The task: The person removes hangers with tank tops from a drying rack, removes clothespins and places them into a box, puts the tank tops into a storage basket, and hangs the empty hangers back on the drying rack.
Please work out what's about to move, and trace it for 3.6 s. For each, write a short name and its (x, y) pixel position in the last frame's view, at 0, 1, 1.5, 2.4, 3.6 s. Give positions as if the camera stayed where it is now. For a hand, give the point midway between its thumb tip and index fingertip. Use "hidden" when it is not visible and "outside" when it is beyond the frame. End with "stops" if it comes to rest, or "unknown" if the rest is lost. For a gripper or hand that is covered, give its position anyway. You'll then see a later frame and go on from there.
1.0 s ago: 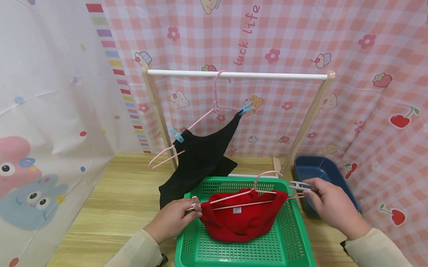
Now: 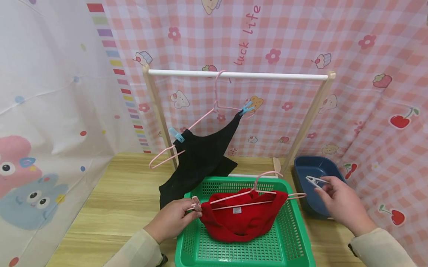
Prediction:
white clothespin: (314, 182) (328, 188) (322, 193) (315, 199) (312, 198)
right hand: (311, 182) (323, 188) (319, 191) (312, 196) (306, 197)

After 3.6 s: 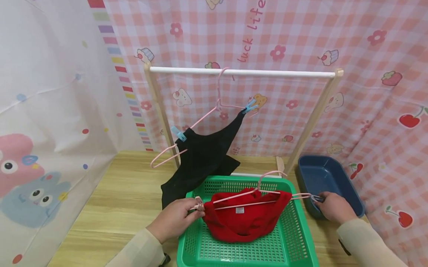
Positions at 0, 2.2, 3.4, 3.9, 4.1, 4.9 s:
right hand: (310, 197) (309, 199) (308, 196) (308, 186) (304, 184) (283, 185)

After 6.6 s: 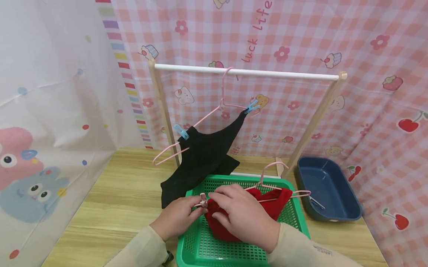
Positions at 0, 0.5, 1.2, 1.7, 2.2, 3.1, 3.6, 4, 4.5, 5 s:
pink clothespin: (203, 200) (203, 200) (202, 202) (202, 204) (202, 204) (205, 206) (211, 205) (217, 203) (228, 200) (240, 200)
red tank top: (219, 228) (267, 206) (266, 206) (265, 208) (264, 208) (264, 208) (267, 208) (222, 226) (227, 223) (230, 223)
right hand: (209, 203) (206, 204) (202, 203) (200, 205) (200, 205) (201, 206) (206, 204) (213, 202) (225, 198) (235, 200)

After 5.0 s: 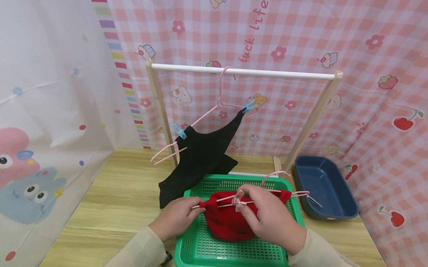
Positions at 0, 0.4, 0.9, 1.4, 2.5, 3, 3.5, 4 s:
pink clothespin: (237, 199) (249, 201) (271, 206) (295, 202) (321, 195) stops
red tank top: (228, 222) (234, 221) (241, 219) stops
right hand: (233, 200) (243, 201) (265, 202) (286, 198) (311, 192) stops

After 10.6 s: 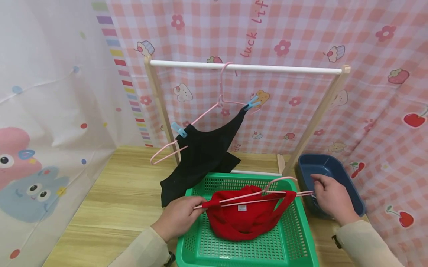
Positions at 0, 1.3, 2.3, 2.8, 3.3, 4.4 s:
pink hanger: (262, 194) (263, 197) (262, 199) (258, 192) (254, 191) (244, 190)
left hand: (206, 204) (207, 204) (207, 204) (203, 201) (200, 201) (189, 200)
right hand: (307, 176) (274, 189) (274, 195) (276, 192) (276, 191) (284, 188)

